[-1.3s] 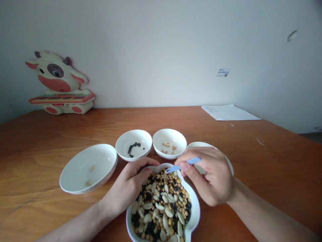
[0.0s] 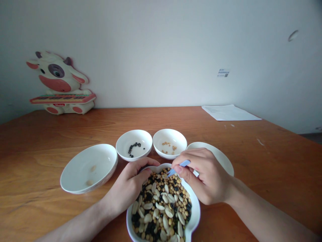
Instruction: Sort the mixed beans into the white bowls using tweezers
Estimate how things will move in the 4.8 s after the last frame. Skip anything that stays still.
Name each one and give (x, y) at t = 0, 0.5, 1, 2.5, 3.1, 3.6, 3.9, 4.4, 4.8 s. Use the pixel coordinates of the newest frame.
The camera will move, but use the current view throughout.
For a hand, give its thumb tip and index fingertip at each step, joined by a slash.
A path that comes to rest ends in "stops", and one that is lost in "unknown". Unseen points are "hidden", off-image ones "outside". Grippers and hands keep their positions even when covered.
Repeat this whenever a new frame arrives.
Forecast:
light blue tweezers: (179, 167) (179, 169) (180, 169) (182, 176) (185, 183) (184, 184) (184, 186) (184, 185) (182, 181)
right hand: (178, 168)/(175, 176) (179, 169)/(177, 179) (178, 170)/(179, 180) (180, 177)/(177, 184) (183, 188)/(182, 195) (184, 190)/(182, 198) (184, 190)/(180, 199) (183, 188)/(176, 196) (182, 184)/(172, 187)

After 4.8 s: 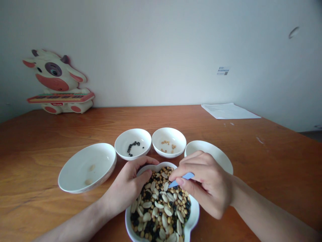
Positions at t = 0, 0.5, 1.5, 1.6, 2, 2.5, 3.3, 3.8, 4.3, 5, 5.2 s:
light blue tweezers: (181, 180) (180, 164) (176, 174) (178, 172) (178, 172) (177, 175) (192, 139) (188, 139) (192, 138) (181, 160) (180, 161)
right hand: (181, 183)/(171, 186) (180, 165)/(177, 172) (174, 178)/(176, 181) (175, 175)/(177, 181) (174, 174)/(175, 182) (173, 180)/(174, 185) (184, 141)/(183, 141) (182, 140)/(181, 141) (185, 140)/(183, 142) (180, 164)/(179, 169) (179, 165)/(178, 170)

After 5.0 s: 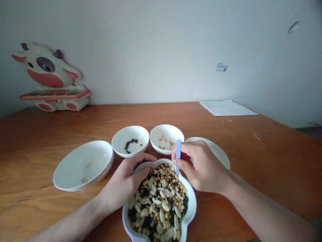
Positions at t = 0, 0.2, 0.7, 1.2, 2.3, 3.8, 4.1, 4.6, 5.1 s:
light blue tweezers: (178, 156) (177, 158) (175, 164) (177, 157) (189, 133) (176, 154) (176, 158) (175, 162) (176, 163)
right hand: (177, 161)/(176, 165) (176, 162)/(175, 166) (175, 167)/(176, 172) (175, 160)/(173, 167) (183, 135)/(182, 136) (175, 157)/(173, 163) (175, 161)/(172, 166) (175, 165)/(173, 170) (175, 168)/(174, 173)

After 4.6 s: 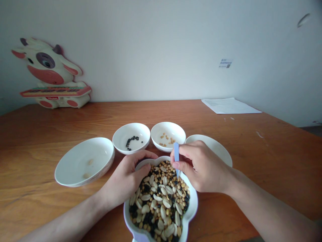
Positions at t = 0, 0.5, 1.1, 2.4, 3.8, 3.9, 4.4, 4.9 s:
light blue tweezers: (177, 159) (178, 161) (176, 164) (175, 174) (175, 166) (175, 167) (172, 168) (172, 170)
right hand: (177, 162)/(174, 167) (177, 165)/(176, 170) (176, 168)/(176, 174) (170, 178)/(172, 187) (170, 168)/(171, 175) (170, 169)/(171, 176) (168, 171)/(169, 176) (168, 175)/(168, 179)

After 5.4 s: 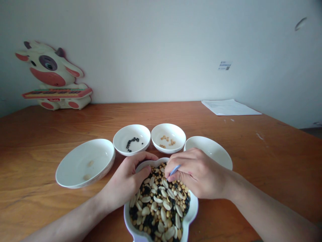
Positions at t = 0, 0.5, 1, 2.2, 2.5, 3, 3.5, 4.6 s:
light blue tweezers: (173, 172) (173, 172) (173, 172) (190, 137) (187, 135) (180, 157) (173, 167) (170, 168)
right hand: (170, 173)/(170, 183) (168, 177)/(169, 181) (168, 174)/(170, 183) (182, 139)/(179, 140) (182, 138)/(179, 139) (175, 159)/(174, 168) (172, 168)/(170, 178) (168, 169)/(167, 177)

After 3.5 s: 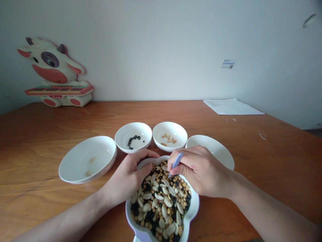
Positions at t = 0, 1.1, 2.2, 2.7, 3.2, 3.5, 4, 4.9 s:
light blue tweezers: (176, 165) (172, 166) (193, 132) (189, 132) (190, 140) (180, 155) (178, 154) (177, 154)
right hand: (174, 166)/(172, 175) (170, 166)/(169, 174) (186, 133)/(184, 135) (185, 135)/(182, 135) (184, 142)/(181, 144) (177, 156)/(175, 163) stops

